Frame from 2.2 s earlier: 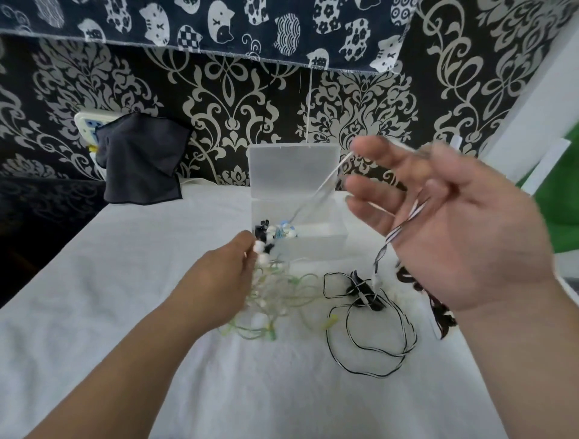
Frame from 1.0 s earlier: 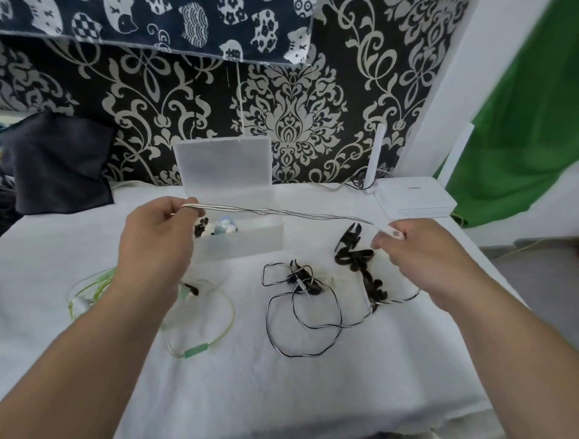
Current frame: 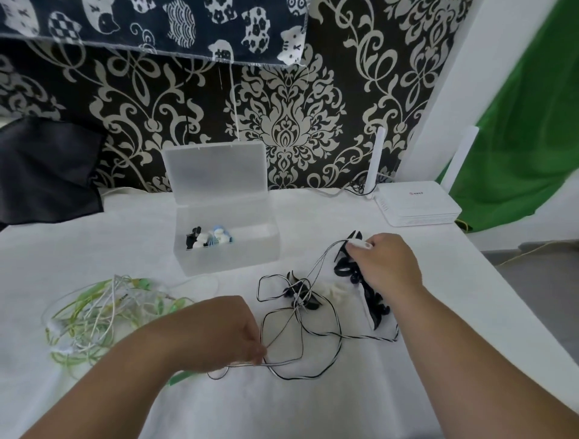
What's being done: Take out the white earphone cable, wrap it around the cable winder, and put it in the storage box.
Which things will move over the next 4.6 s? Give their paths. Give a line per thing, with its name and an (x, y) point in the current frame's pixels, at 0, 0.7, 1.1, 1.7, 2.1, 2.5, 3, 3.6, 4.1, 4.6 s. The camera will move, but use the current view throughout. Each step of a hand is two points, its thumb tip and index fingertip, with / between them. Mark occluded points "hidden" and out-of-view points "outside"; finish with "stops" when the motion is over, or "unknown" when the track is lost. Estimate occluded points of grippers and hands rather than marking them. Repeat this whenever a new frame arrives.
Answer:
black-and-white earphone cable: (306, 321) (300, 324) (300, 329) (271, 337) (281, 331) (286, 332) (284, 331) (286, 330) (280, 318) (274, 322)
black cable winder: (349, 246) (318, 239) (310, 237) (248, 259) (250, 262) (265, 275) (273, 277) (266, 274) (251, 257) (245, 259)
left hand: (267, 349)/(247, 360) (245, 297)/(241, 305) (235, 290)/(233, 299) (233, 234)/(246, 253) (243, 253)/(256, 249) (262, 264)/(279, 260) (263, 270)/(281, 257) (270, 274)/(279, 257) (264, 256)/(268, 241) (259, 257)/(260, 249)
right hand: (355, 245)/(371, 260) (349, 260)/(342, 258) (326, 249)/(324, 247) (261, 273)/(255, 244) (269, 259)/(281, 273) (289, 242)/(280, 242) (290, 232)/(296, 228) (285, 233)/(299, 234) (285, 212)/(293, 214) (291, 199)/(290, 209)

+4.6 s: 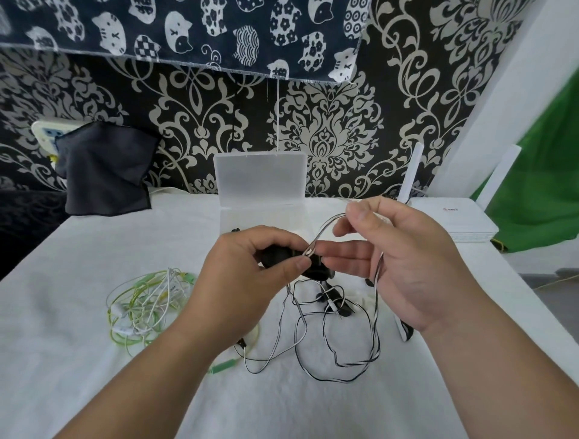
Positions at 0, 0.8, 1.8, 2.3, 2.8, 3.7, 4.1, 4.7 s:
black-and-white earphone cable: (326, 321) (328, 324) (325, 326) (326, 328) (332, 320) (331, 325) (331, 328) (342, 315)
black cable winder: (297, 262) (305, 257) (307, 265) (312, 264) (291, 269) (275, 288) (272, 283) (285, 268)
left hand: (309, 261)/(313, 254) (291, 250)/(312, 246) (318, 258)/(301, 231) (324, 280)/(301, 221) (298, 273)/(296, 228) (273, 293)/(309, 250) (272, 288)/(303, 245) (284, 278)/(298, 225)
right hand: (350, 210)/(343, 218) (337, 235)/(356, 241) (318, 240)/(338, 256) (323, 236)/(340, 251) (352, 224)/(355, 242) (412, 238)/(404, 237) (308, 261)/(319, 290) (338, 226)/(344, 268)

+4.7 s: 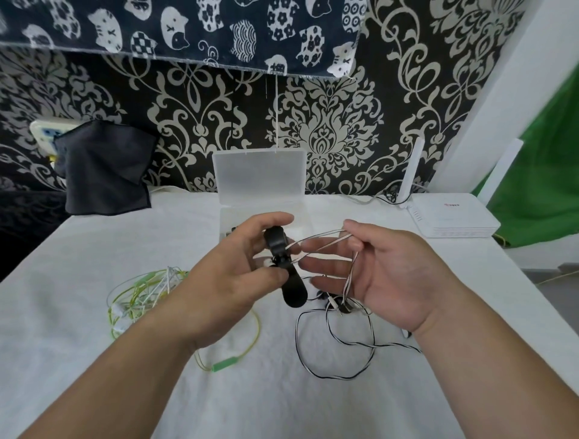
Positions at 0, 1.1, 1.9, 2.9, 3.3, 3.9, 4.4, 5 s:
black-and-white earphone cable: (342, 312) (343, 310) (342, 313) (335, 304) (337, 303) (338, 302) (336, 310) (351, 304)
black cable winder: (285, 265) (279, 251) (263, 241) (272, 232) (273, 235) (270, 239) (256, 243) (303, 277)
left hand: (283, 275)/(298, 222) (294, 264)/(294, 233) (268, 246)/(252, 218) (265, 236)/(251, 234) (280, 245)/(269, 219) (270, 243)/(280, 229) (252, 233)/(261, 235) (300, 272)/(309, 267)
right hand: (338, 222)/(344, 265) (345, 232)/(345, 253) (333, 246)/(334, 267) (320, 241)/(330, 254) (326, 238)/(331, 250) (326, 238)/(340, 258) (326, 245)/(327, 272) (377, 202)/(367, 207)

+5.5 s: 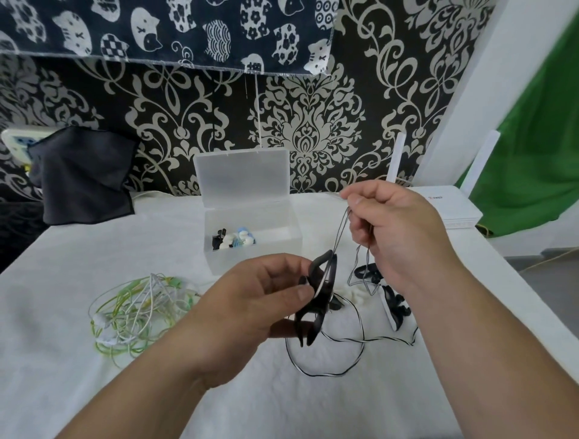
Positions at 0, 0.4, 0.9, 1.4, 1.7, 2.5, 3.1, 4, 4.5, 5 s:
black-and-white earphone cable: (348, 299) (318, 322) (313, 332) (318, 315) (315, 314) (315, 327) (324, 305) (312, 336) (320, 311) (319, 307)
black cable winder: (316, 297) (261, 234) (236, 234) (286, 274) (283, 252) (247, 242) (302, 284) (229, 223) (278, 265) (294, 279)
left hand: (312, 291)/(325, 284) (259, 233)/(261, 224) (227, 230)/(235, 224) (281, 269)/(291, 258) (274, 255)/(283, 240) (240, 239)/(246, 233) (293, 282)/(304, 270) (218, 219)/(225, 213) (274, 262)/(282, 250) (289, 274)/(298, 266)
right hand: (349, 203)/(339, 200) (288, 264)/(284, 286) (257, 277)/(264, 306) (311, 225)/(311, 244) (288, 250)/(296, 280) (269, 261)/(264, 305) (330, 200)/(329, 231) (267, 271)/(261, 298) (312, 215)/(312, 238) (313, 217)/(314, 243)

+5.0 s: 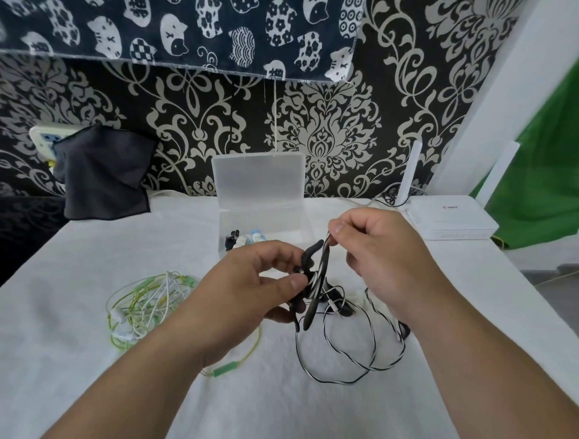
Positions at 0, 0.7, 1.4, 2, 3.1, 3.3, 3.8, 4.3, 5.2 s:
black-and-white earphone cable: (335, 312) (295, 284) (328, 303) (332, 301) (287, 264) (288, 265) (320, 299) (327, 292) (280, 255)
black cable winder: (310, 283) (260, 234) (296, 274) (318, 285) (274, 245) (275, 246) (292, 266) (316, 279) (268, 245)
left hand: (305, 279)/(315, 271) (251, 231)/(259, 225) (292, 268)/(302, 259) (311, 279)/(323, 272) (263, 240)/(273, 233) (266, 242)/(275, 235) (290, 262)/(295, 251) (320, 278)/(321, 263) (262, 243)/(264, 237)
right hand: (330, 222)/(332, 248) (293, 293)/(282, 304) (329, 229)/(328, 252) (323, 225)/(321, 254) (291, 285)/(283, 311) (294, 288)/(288, 316) (317, 259)/(315, 275) (327, 234)/(328, 245) (279, 274)/(283, 311)

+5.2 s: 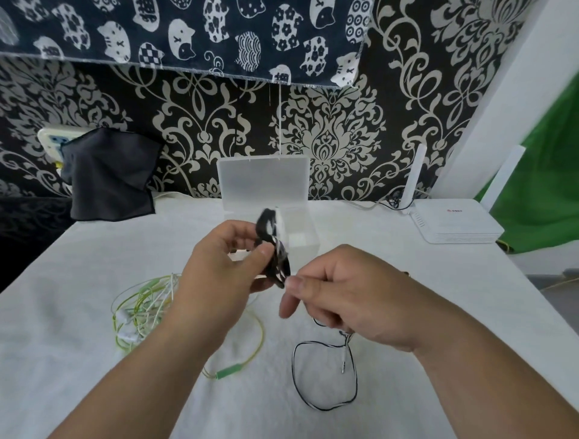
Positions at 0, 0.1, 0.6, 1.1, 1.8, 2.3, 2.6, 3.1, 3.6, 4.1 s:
black-and-white earphone cable: (285, 258) (297, 258) (328, 281) (274, 225) (263, 229) (307, 261) (321, 268) (298, 240) (292, 239) (262, 228)
black cable winder: (272, 247) (285, 256) (317, 280) (271, 223) (259, 229) (293, 263) (310, 273) (296, 245) (289, 246) (259, 232)
left hand: (267, 245)/(269, 239) (279, 255)/(283, 245) (313, 276)/(319, 263) (264, 223)/(277, 216) (250, 226)/(257, 222) (288, 258)/(296, 252) (304, 272)/(315, 258) (298, 246)/(294, 234) (278, 238)/(299, 232) (248, 226)/(267, 221)
right hand: (284, 277)/(288, 314) (290, 267)/(296, 291) (338, 216)/(340, 248) (299, 260)/(288, 290) (295, 259)/(291, 291) (321, 222)/(320, 247) (338, 210)/(345, 237) (304, 251)/(312, 286) (318, 240)/(319, 271) (286, 277)/(277, 305)

